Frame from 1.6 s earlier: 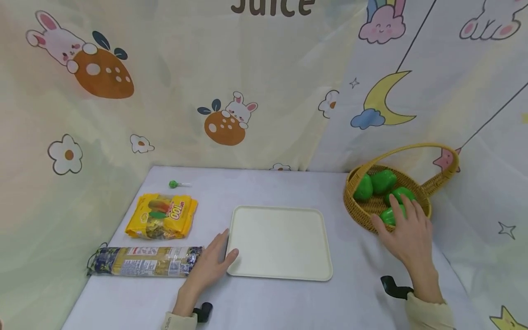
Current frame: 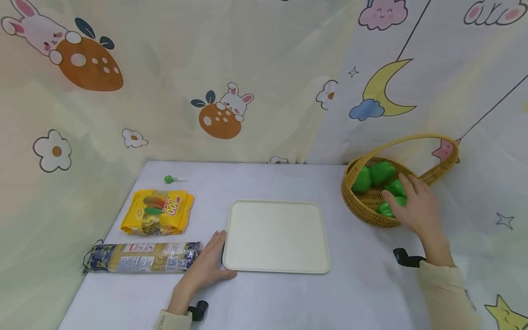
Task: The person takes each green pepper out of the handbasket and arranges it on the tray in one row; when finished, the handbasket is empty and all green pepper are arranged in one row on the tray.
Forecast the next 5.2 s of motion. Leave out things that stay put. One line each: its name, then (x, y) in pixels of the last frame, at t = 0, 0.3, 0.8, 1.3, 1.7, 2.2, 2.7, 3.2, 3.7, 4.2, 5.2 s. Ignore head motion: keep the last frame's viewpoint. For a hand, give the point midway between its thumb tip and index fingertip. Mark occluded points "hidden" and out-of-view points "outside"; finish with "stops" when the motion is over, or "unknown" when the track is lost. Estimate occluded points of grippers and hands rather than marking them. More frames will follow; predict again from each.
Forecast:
green bell pepper: (361, 180) (361, 180) (361, 180) (361, 180) (361, 180) (361, 180) (361, 180) (362, 181) (368, 176) (379, 178) (369, 183)
right hand: (396, 183) (393, 173) (382, 160) (372, 158) (367, 161) (363, 168) (360, 170) (361, 171) (371, 166) (380, 167) (364, 175)

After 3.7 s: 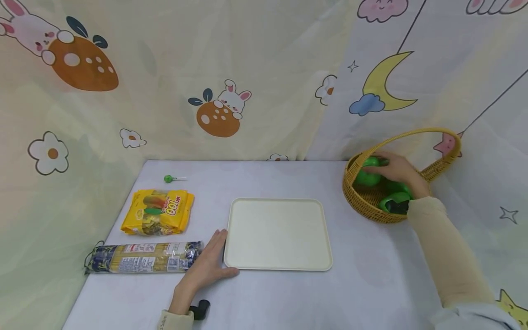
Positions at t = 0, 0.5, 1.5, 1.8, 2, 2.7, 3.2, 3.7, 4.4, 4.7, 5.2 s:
green bell pepper: (369, 172) (380, 174) (369, 179) (365, 178) (359, 180) (332, 187) (298, 198) (273, 202) (259, 211) (249, 215) (239, 216)
right hand: (371, 161) (381, 162) (365, 171) (357, 171) (351, 175) (322, 188) (292, 196) (269, 203) (252, 214) (242, 219) (229, 219)

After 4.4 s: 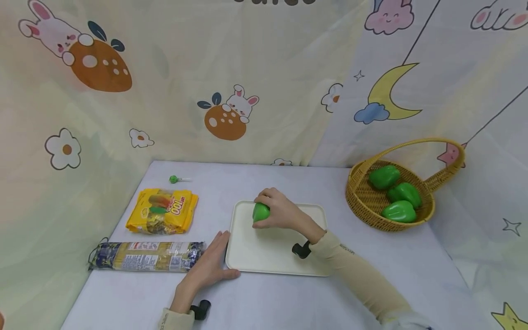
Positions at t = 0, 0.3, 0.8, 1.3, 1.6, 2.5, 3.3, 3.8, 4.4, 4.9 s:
green bell pepper: (262, 214) (253, 218) (242, 218) (240, 219) (239, 218) (235, 221) stops
right hand: (255, 217) (245, 221) (232, 220) (233, 219) (235, 221) (227, 224) stops

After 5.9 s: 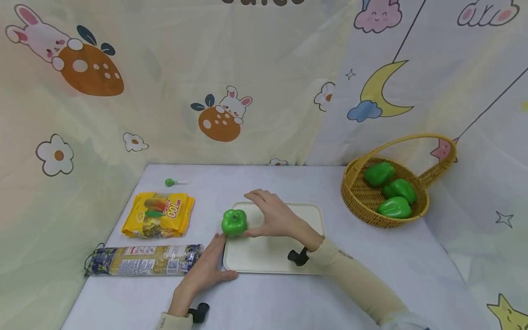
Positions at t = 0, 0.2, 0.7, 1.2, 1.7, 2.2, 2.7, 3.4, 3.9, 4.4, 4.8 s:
right hand: (246, 216) (262, 209) (295, 197) (339, 178) (379, 165) (392, 156) (390, 153) (380, 156) (379, 161) (377, 164) (375, 169)

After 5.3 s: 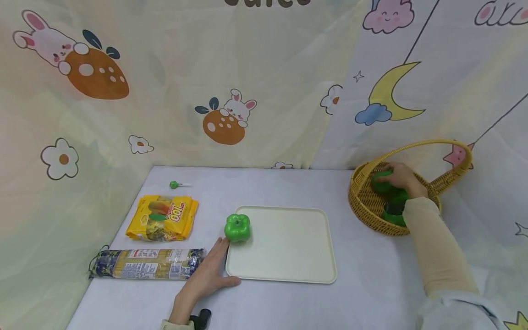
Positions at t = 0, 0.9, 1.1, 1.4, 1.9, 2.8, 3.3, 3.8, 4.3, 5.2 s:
green bell pepper: (384, 182) (388, 173) (389, 174) (393, 174) (404, 182) (386, 192) (372, 187) (361, 189) (357, 187) (353, 186)
right hand: (383, 175) (386, 166) (389, 166) (394, 167) (407, 175) (400, 187) (389, 186) (374, 180) (370, 177) (365, 178)

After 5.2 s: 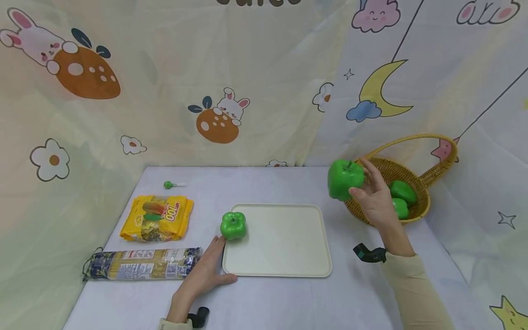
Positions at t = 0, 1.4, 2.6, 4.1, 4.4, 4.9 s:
green bell pepper: (346, 180) (272, 214) (259, 225) stops
right hand: (357, 173) (275, 215) (262, 226) (261, 227) (267, 224) (291, 214)

